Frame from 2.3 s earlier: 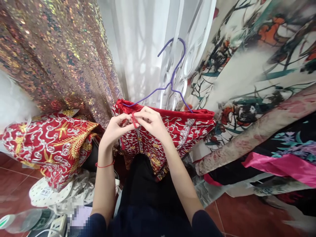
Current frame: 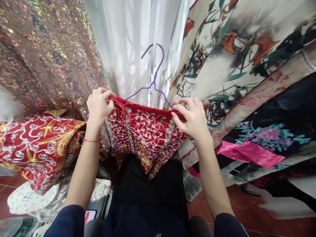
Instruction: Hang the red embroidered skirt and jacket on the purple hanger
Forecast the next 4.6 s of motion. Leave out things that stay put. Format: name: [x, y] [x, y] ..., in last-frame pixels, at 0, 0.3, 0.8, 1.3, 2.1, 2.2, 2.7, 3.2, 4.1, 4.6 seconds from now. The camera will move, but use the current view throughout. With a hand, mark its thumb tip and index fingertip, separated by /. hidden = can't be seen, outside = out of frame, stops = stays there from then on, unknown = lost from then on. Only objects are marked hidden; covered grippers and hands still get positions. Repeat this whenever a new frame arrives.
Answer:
red embroidered skirt: [146, 134] [150, 133] [148, 130] [150, 131] [157, 130] [157, 132] [158, 138] stops
red and gold embroidered jacket: [39, 146] [39, 146] [39, 146] [39, 146] [39, 146] [39, 146] [39, 146] [38, 153] [70, 174] [111, 198]
left hand: [110, 100]/[115, 97] [111, 100]/[114, 97] [104, 101]/[105, 97] [107, 98]/[109, 104] [116, 103]/[120, 105] [117, 102]/[121, 105] [97, 146]/[104, 146] [65, 159]/[76, 157] outside unknown
right hand: [173, 113]/[172, 110] [188, 116]/[187, 118] [183, 100]/[186, 102] [186, 102]/[186, 106] [188, 104]/[190, 111] [188, 104]/[190, 111] [126, 120]/[123, 111] [17, 175]/[28, 172] [24, 99]/[48, 64] [92, 172]/[86, 159]

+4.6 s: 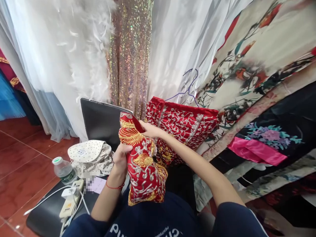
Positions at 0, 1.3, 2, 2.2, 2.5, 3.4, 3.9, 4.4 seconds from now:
red and gold embroidered jacket: [142, 161] [146, 119] [145, 119] [144, 128] [150, 130] [158, 125] [160, 123] [158, 116]
right hand: [138, 134]/[134, 127] [169, 74]/[166, 72] unknown

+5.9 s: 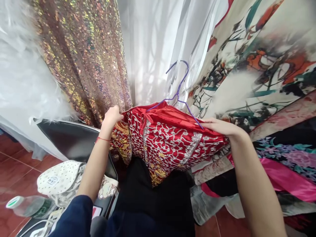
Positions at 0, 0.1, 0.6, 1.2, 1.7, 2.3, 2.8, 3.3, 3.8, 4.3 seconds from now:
red embroidered skirt: [168, 144] [168, 144] [168, 144] [168, 144] [168, 144] [168, 144] [168, 144] [183, 155] [170, 138] [162, 137]
red and gold embroidered jacket: [123, 135] [122, 138] [128, 133] [134, 137] [138, 133] [132, 141] [166, 120] [161, 125] [167, 126] [169, 131]
right hand: [194, 128]/[191, 129] [194, 125]/[191, 125] [202, 117]/[204, 124] [213, 119]/[216, 129] [212, 126]/[209, 133] [258, 116]/[257, 122] [264, 148]/[276, 171] [245, 148]/[244, 171] [227, 163]/[229, 185] [197, 159]/[194, 166]

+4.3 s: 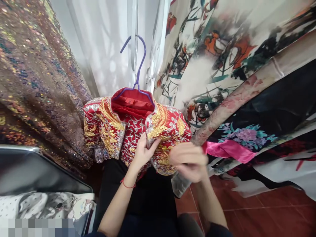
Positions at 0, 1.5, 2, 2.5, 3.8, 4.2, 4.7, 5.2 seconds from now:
red and gold embroidered jacket: [138, 128] [136, 128] [140, 134] [134, 130] [128, 130] [142, 127] [136, 130] [128, 129]
left hand: [160, 139]/[160, 135] [144, 155]/[144, 154] [132, 143]/[132, 142] [136, 157]/[135, 156] [119, 150]/[117, 151] [106, 158]/[111, 157] [120, 174]/[119, 171] [140, 182]/[136, 177]
right hand: [169, 156]/[167, 163] [182, 140]/[186, 136] [189, 142]/[193, 143] [173, 134]/[179, 123] [164, 113]/[166, 110] [121, 134]/[127, 126] [118, 126]/[126, 129] [143, 114]/[143, 118]

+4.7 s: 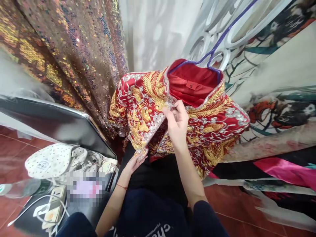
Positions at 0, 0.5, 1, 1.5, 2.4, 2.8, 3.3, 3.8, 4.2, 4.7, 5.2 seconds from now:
red and gold embroidered jacket: [170, 115] [166, 113] [163, 109] [164, 109] [168, 102] [166, 104] [165, 104] [167, 106] [168, 108] stops
left hand: [142, 153]/[141, 149] [162, 167]/[157, 160] [154, 140]/[152, 139] [154, 140]/[153, 138] [155, 146]/[156, 147] [155, 147]/[153, 145] [154, 148]/[152, 147] [157, 148]/[153, 153] [157, 150]/[153, 156] [160, 150]/[159, 153] [161, 152]/[160, 150]
right hand: [163, 108]/[170, 113] [217, 99]/[208, 104] [192, 121]/[189, 109] [200, 88]/[193, 88] [164, 150]/[164, 152] [161, 151]/[161, 152] [159, 151]/[161, 153] [159, 151]/[160, 152] [160, 154]/[160, 154] [161, 155]/[161, 155] [162, 155]/[162, 151]

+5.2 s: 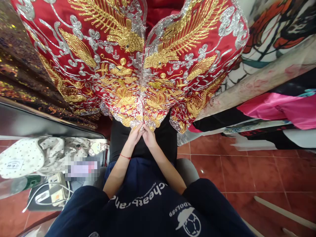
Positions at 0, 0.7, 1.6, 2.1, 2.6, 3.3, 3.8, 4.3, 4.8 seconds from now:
red and gold embroidered jacket: [141, 69] [141, 68] [142, 67] [142, 69] [139, 67] [136, 68] [133, 69] [133, 65] [127, 60]
left hand: [142, 122]/[142, 121] [141, 123]/[138, 123] [138, 126]/[135, 122] [137, 125]/[135, 123] [136, 124]/[132, 120] [135, 111]/[134, 115] [135, 111]/[132, 116] [131, 94]/[131, 93] [110, 4]/[109, 14]
right hand: [144, 125]/[144, 121] [141, 124]/[143, 125] [139, 127]/[139, 130] [136, 123]/[137, 128] [133, 99]/[131, 106] [130, 103]/[128, 109] [123, 52]/[119, 65] [128, 37]/[124, 56] [125, 28]/[120, 53]

